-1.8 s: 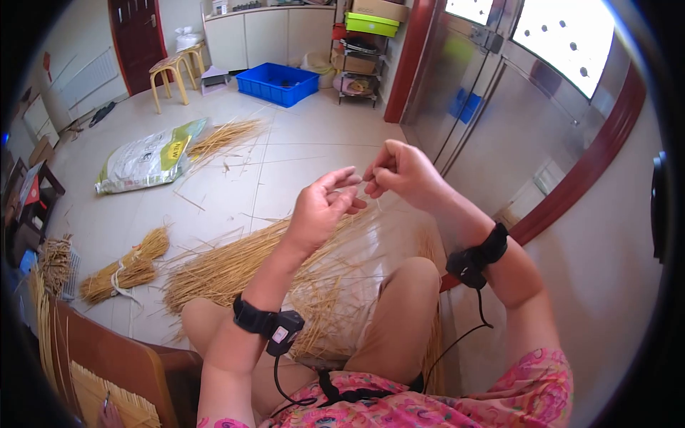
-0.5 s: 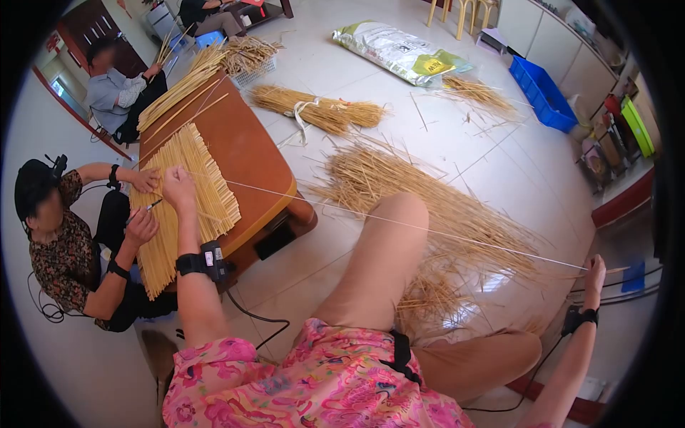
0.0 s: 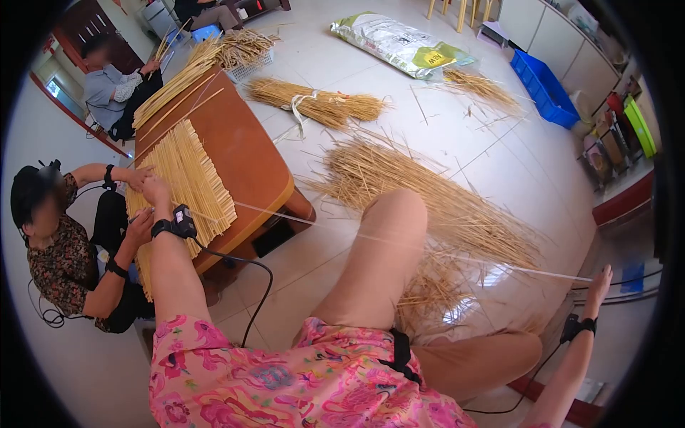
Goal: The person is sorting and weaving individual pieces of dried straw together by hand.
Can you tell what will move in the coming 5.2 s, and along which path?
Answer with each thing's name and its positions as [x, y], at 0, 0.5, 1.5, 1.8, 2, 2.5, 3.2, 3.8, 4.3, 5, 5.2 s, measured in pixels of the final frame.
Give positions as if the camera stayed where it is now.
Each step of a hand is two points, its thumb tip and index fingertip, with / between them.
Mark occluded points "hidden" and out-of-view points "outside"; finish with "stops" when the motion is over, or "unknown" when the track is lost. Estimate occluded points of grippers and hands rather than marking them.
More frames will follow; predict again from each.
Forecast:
thin white string: [391, 242] [303, 264] [297, 223] [324, 238] [315, 239] [241, 231] hidden hidden hidden [239, 223] [239, 223]
long dried straw stalk: [603, 275] [591, 300] [590, 280] [589, 271] [591, 272] [594, 267] [511, 272] [450, 270] [460, 259] [476, 240] hidden
left hand: [156, 173]/[154, 178] [162, 150]/[166, 154] [392, 241]/[409, 223] [415, 278]/[423, 272] [413, 269]/[415, 267] [167, 231]/[166, 217] [493, 164]/[509, 160] [482, 193]/[487, 189] [463, 170]/[465, 165] [480, 163]/[485, 158] [485, 171]/[491, 166]
right hand: [600, 277]/[605, 267] [592, 288]/[596, 286] [585, 263]/[588, 263] [585, 259]/[589, 259] [586, 260]/[589, 259] [590, 253]/[593, 252] [587, 241]/[592, 233] [438, 275]/[440, 276] [388, 253]/[393, 247] [464, 247]/[460, 248] [436, 295]/[437, 295]

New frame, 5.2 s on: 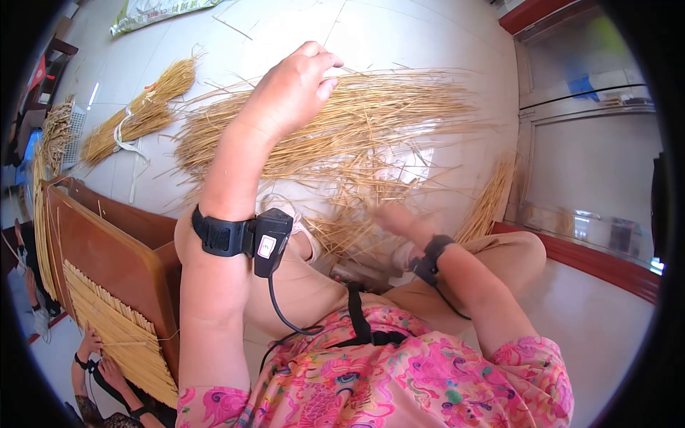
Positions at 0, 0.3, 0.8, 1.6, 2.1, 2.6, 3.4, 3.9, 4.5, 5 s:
long dried straw stalk: hidden hidden hidden [539, 67] [568, 99] [543, 93] [561, 82] [541, 78] [546, 106] [521, 122]
left hand: [329, 79]/[335, 63] [328, 87]/[333, 71] [324, 80]/[327, 65] [357, 101]/[358, 87] [438, 132]/[439, 125] [436, 111]/[437, 121] [424, 149]/[421, 145] [451, 130]/[453, 122] [406, 120]/[412, 107] [445, 122]/[446, 116]
right hand: [374, 219]/[376, 216] [384, 254]/[390, 242] [346, 182]/[343, 187] [466, 82]/[460, 89] [488, 107]/[484, 114] [489, 113]/[481, 124] [528, 98]/[517, 101] [402, 150]/[400, 150] [515, 97]/[503, 100] [465, 115]/[453, 119]

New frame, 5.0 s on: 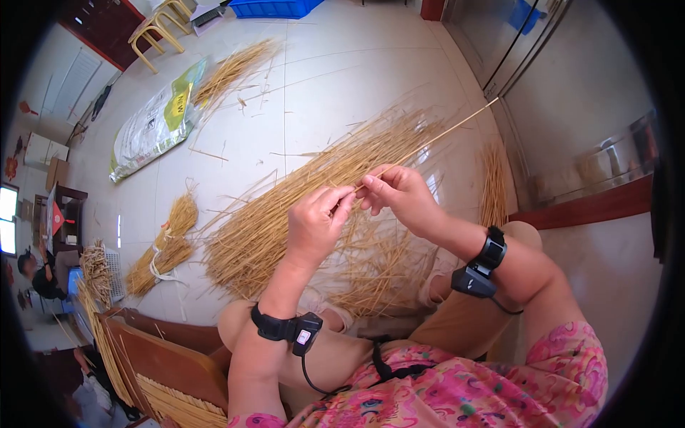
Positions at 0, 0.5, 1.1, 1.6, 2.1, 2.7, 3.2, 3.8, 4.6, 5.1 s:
long dried straw stalk: [428, 142] [413, 148] [435, 118] [445, 95] [409, 106] [414, 98] [446, 98] [472, 88] [484, 65] [568, 193]
left hand: [351, 196]/[350, 191] [244, 171]/[252, 172] [280, 177]/[281, 169] [360, 227]/[361, 225] [351, 201]/[347, 208] [345, 203]/[342, 197] [293, 200]/[292, 200] [286, 193]/[279, 176] [310, 195]/[302, 179] [328, 228]/[322, 202]
right hand: [369, 177]/[363, 186] [399, 148]/[391, 160] [426, 121]/[415, 131] [433, 108]/[425, 112] [362, 190]/[361, 196] [365, 181]/[361, 189] [426, 114]/[417, 120] [471, 86]/[462, 88] [455, 82]/[449, 85] [564, 193]/[567, 195]

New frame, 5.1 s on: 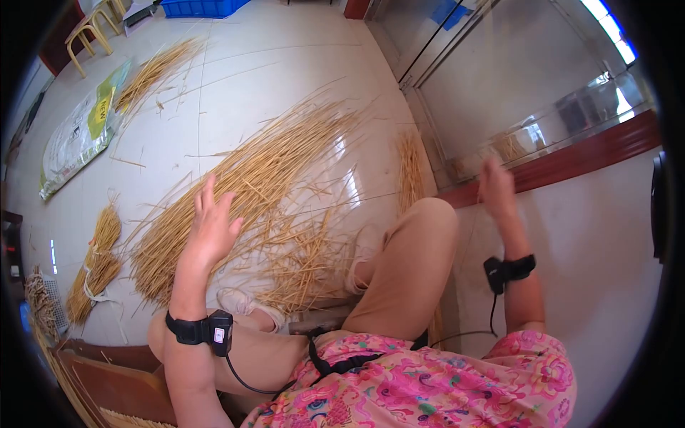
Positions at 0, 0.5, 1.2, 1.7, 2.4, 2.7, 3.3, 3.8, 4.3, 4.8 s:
left hand: [237, 221]/[229, 195] [240, 229]/[234, 204] [247, 225]/[246, 199] [251, 224]/[249, 198] [252, 222]/[251, 199] [235, 215]/[231, 193] [228, 268]/[228, 269] [243, 250]/[243, 244] [244, 248]/[245, 245] [235, 244]/[236, 242]
right hand: [482, 166]/[486, 168] [441, 304]/[441, 297] [380, 214]/[382, 213] [392, 198]/[394, 187] [367, 189]/[362, 182] [399, 210]/[400, 208] [307, 113]/[303, 116] [292, 182]/[295, 172] [296, 182]/[299, 171] [298, 181]/[302, 171]

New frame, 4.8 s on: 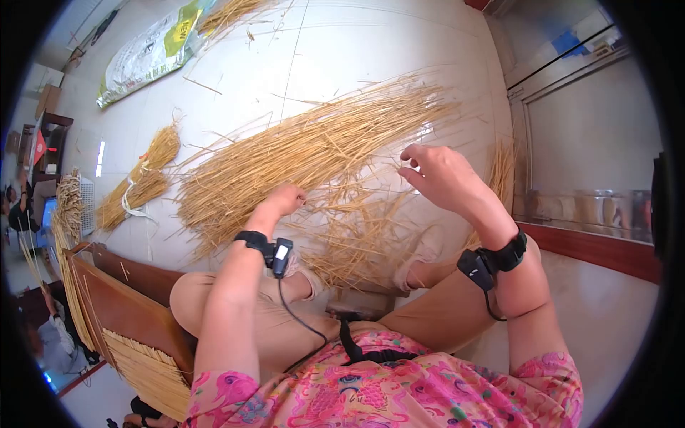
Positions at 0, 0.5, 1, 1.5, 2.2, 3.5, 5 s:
long dried straw stalk: [359, 203] [447, 160] [526, 88] [532, 84] [532, 93] [544, 85] [496, 83]
left hand: [301, 202]/[303, 199] [313, 202]/[317, 196] [256, 183]/[248, 146] [243, 187]/[245, 181] [313, 162]/[302, 134] [307, 153]/[296, 147] [351, 154]/[352, 156]
right hand: [407, 170]/[412, 159] [338, 202]/[333, 190] [493, 87]/[471, 91] [522, 80]/[504, 84] [549, 85]/[535, 90] [526, 81]/[504, 85] [379, 148]/[374, 150]

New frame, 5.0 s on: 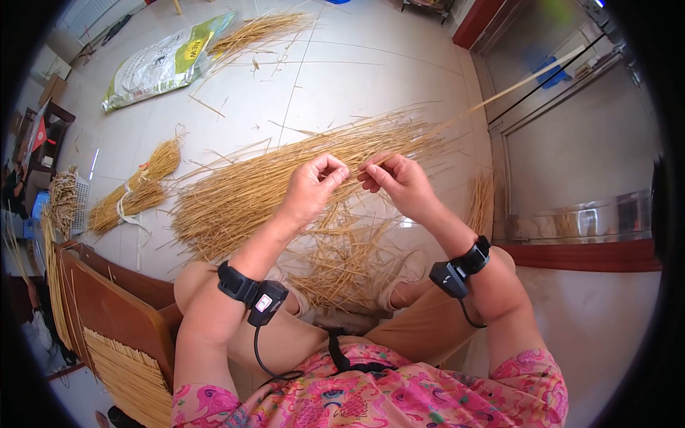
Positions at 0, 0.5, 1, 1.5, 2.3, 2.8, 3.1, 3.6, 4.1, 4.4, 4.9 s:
long dried straw stalk: [466, 112] [494, 118] [460, 132] [483, 119] [468, 119] [505, 104] [584, 144] [505, 259] hidden hidden hidden
left hand: [345, 172]/[346, 174] [300, 165]/[302, 165] [335, 182]/[332, 175] [289, 168]/[287, 169] [322, 175]/[321, 176] [282, 178]/[277, 177] [290, 171]/[285, 166] [302, 204]/[303, 179] [297, 215]/[297, 203] [286, 238]/[285, 235] [284, 249]/[284, 247]
right hand: [369, 167]/[364, 169] [419, 138]/[411, 144] [370, 166]/[362, 170] [473, 118]/[461, 120] [403, 142]/[396, 147] [477, 109]/[468, 110] [577, 144]/[572, 144] [483, 308]/[486, 305] [460, 332]/[466, 327] [541, 237]/[534, 234] [371, 192]/[374, 189]

